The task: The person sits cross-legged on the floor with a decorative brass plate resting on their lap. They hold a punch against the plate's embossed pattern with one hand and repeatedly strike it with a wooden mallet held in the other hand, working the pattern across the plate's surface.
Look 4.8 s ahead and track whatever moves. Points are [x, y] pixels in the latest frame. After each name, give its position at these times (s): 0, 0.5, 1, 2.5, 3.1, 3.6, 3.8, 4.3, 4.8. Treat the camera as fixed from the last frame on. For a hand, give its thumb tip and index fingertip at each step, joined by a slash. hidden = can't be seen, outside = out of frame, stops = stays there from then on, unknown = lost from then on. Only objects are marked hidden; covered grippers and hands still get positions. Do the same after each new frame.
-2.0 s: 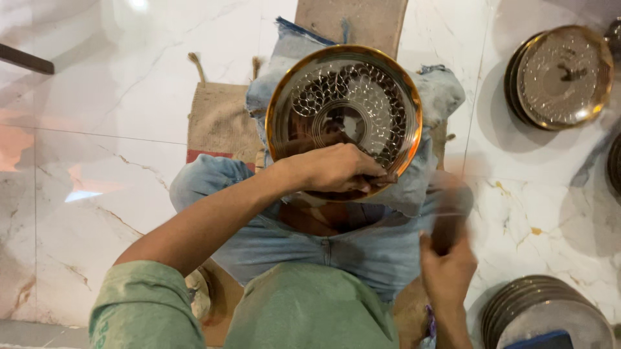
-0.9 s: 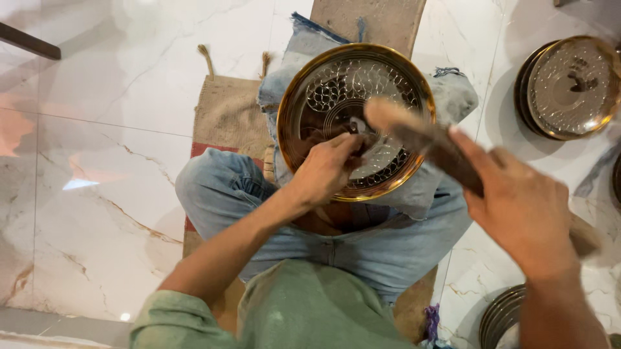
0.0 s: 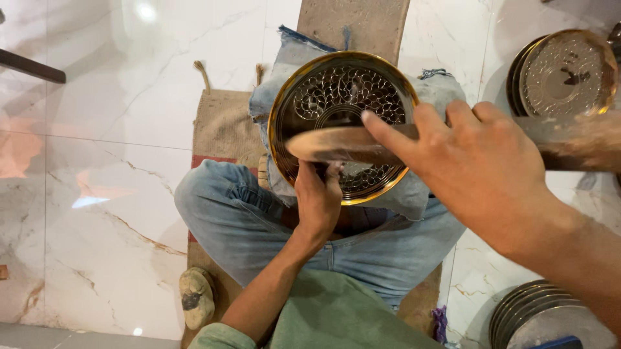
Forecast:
wooden mallet stick: [456, 144] [461, 159] [459, 193] [418, 147] [399, 144] [472, 159] [459, 159] [458, 187] [463, 161]
small metal punch: [321, 170] [351, 145] [360, 141] [318, 162] [321, 166] [348, 147] [355, 148] [359, 135] [362, 139]
left hand: [336, 163]/[322, 153] [353, 160]/[357, 138] [372, 151]/[373, 129] [334, 161]/[323, 159] [336, 158]/[325, 149] [355, 159]/[355, 138] [358, 161]/[359, 146] [358, 155]/[363, 122] [359, 156]/[370, 132]
right hand: [428, 150]/[370, 106] [470, 177]/[446, 124] [448, 220]/[484, 179] [424, 152]/[362, 106] [409, 150]/[348, 117] [469, 162]/[426, 113] [462, 185]/[443, 124] [455, 206]/[446, 153] [457, 185]/[475, 143]

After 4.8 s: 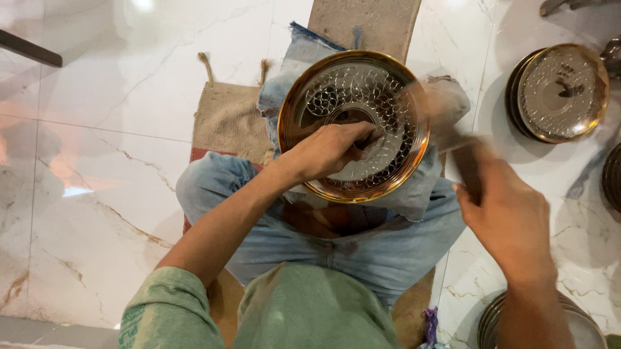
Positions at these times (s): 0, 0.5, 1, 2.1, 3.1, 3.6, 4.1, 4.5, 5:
wooden mallet stick: [466, 165] [400, 135] [425, 152] [474, 150] [540, 188] [498, 132] [468, 145] [469, 179] [455, 201]
small metal punch: [367, 139] [321, 154] [324, 161] [252, 133] [339, 141] [355, 140] [364, 152] [371, 158] [377, 167]
left hand: [363, 156]/[375, 132] [339, 154]/[328, 148] [336, 156]/[324, 140] [270, 134]/[261, 124] [354, 157]/[350, 137] [363, 161]/[363, 130] [366, 166]/[373, 145] [367, 175]/[379, 154] [369, 184]/[384, 164]
right hand: [458, 189]/[479, 148] [408, 128]/[352, 82] [413, 148]/[364, 114] [428, 171]/[479, 140] [462, 172]/[536, 162] [458, 172]/[523, 121] [453, 184]/[462, 125] [450, 204]/[481, 152] [434, 227]/[465, 185]

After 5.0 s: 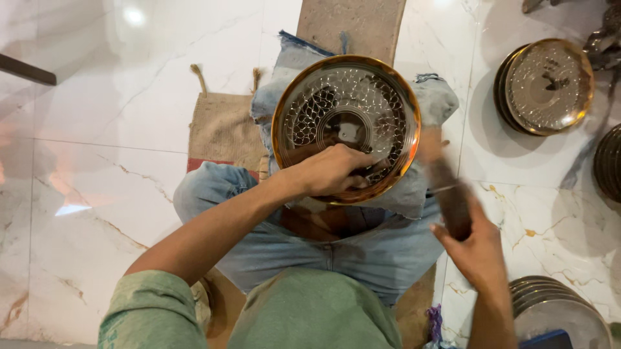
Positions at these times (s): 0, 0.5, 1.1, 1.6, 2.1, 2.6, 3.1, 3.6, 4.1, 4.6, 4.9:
wooden mallet stick: [450, 199] [429, 183] [442, 199] [467, 197] [458, 209] [468, 149] [492, 145] [479, 180] [442, 215] [465, 166] [431, 131]
small metal punch: [371, 169] [304, 138] [387, 143] [392, 150] [389, 155] [349, 134] [368, 132] [382, 147] [386, 165] [353, 141] [334, 144]
left hand: [364, 186]/[377, 166] [322, 140]/[314, 119] [373, 157]/[396, 134] [375, 161]/[401, 145] [372, 162]/[401, 152] [353, 148]/[354, 125] [363, 150]/[372, 125] [367, 161]/[392, 142] [368, 173]/[396, 163] [355, 153]/[360, 128] [344, 154]/[336, 138]
right hand: [431, 226]/[459, 183] [395, 200]/[441, 168] [421, 217]/[465, 187] [431, 212]/[466, 178] [418, 219]/[461, 190] [459, 164]/[439, 106] [437, 158]/[507, 110] [445, 192]/[478, 165] [414, 224]/[451, 208] [454, 170]/[454, 113] [447, 164]/[409, 102]

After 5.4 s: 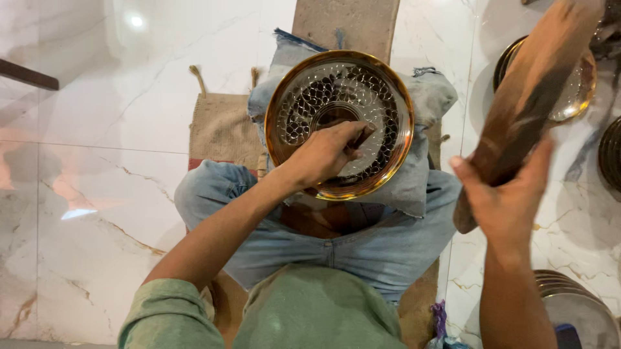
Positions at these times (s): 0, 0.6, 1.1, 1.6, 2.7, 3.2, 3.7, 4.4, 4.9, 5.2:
wooden mallet stick: [514, 121] [435, 213] [453, 168] [427, 146] [450, 237] [449, 190] [430, 147] [454, 183] [439, 251] [443, 239]
small metal punch: [360, 138] [383, 169] [358, 146] [329, 146] [382, 183] [359, 155] [326, 152] [363, 156] [381, 194] [376, 183]
left hand: [359, 154]/[365, 126] [364, 176]/[390, 161] [356, 161]/[364, 142] [340, 158]/[330, 146] [363, 191]/[395, 181] [353, 167]/[372, 144] [338, 163]/[328, 150] [361, 174]/[370, 145] [364, 203]/[392, 196] [359, 192]/[386, 180]
right hand: [447, 167]/[495, 136] [421, 224]/[464, 201] [448, 193]/[457, 143] [446, 158]/[399, 117] [418, 235]/[460, 224] [442, 201]/[457, 156] [436, 157]/[395, 110] [441, 193]/[469, 147] [409, 254]/[445, 234] [411, 247]/[449, 227]

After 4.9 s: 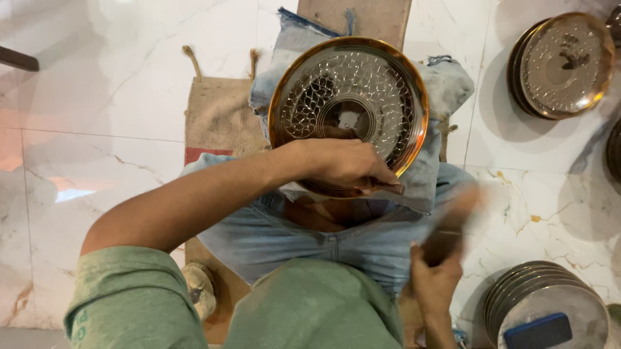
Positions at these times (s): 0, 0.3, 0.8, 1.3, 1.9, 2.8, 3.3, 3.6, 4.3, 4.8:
wooden mallet stick: [442, 242] [447, 230] [466, 153] [390, 137] [427, 147] [444, 145] [450, 220] [457, 202] [454, 138] [449, 148]
small metal punch: [387, 186] [382, 175] [341, 149] [306, 164] [297, 124] [346, 141] [381, 171] [351, 138] [314, 155] [346, 148]
left hand: [369, 195]/[399, 188] [364, 184]/[393, 171] [344, 158]/[344, 136] [325, 167]/[310, 163] [319, 121]/[307, 112] [342, 162]/[352, 136] [364, 183]/[388, 168] [355, 159]/[356, 124] [329, 157]/[315, 143] [349, 163]/[352, 145]
right hand: [411, 245]/[450, 226] [414, 237]/[453, 218] [454, 160]/[436, 102] [411, 150]/[343, 113] [402, 169]/[447, 132] [438, 163]/[453, 103] [421, 224]/[461, 201] [428, 216]/[473, 187] [417, 137]/[366, 90] [436, 166]/[453, 108]

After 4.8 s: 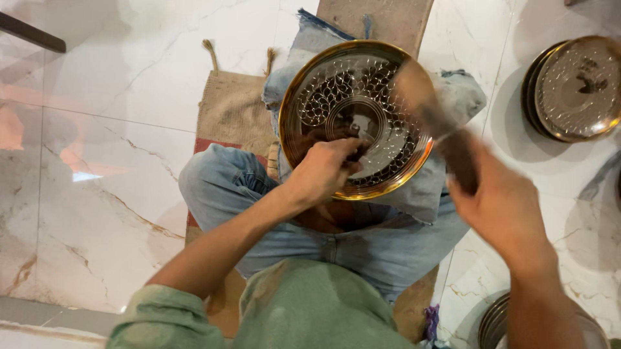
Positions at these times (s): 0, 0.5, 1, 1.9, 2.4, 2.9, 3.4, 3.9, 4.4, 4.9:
wooden mallet stick: [460, 160] [442, 233] [449, 178] [494, 175] [424, 131] [444, 97] [471, 186] [450, 230] [439, 130] [438, 106]
small metal punch: [356, 152] [376, 152] [362, 153] [371, 156] [321, 156] [330, 152] [373, 157] [354, 146] [338, 146] [332, 149]
left hand: [358, 167]/[362, 150] [367, 176]/[388, 150] [354, 168]/[370, 144] [361, 172]/[378, 148] [339, 164]/[324, 155] [345, 159]/[333, 143] [367, 174]/[379, 151] [362, 166]/[366, 141] [348, 160]/[344, 137] [346, 159]/[334, 141]
right hand: [445, 176]/[467, 120] [413, 243]/[457, 216] [436, 194]/[456, 145] [456, 188]/[504, 154] [443, 154]/[396, 104] [428, 137]/[432, 64] [464, 208]/[479, 157] [420, 239]/[466, 216] [436, 167]/[429, 108] [432, 135]/[438, 65]

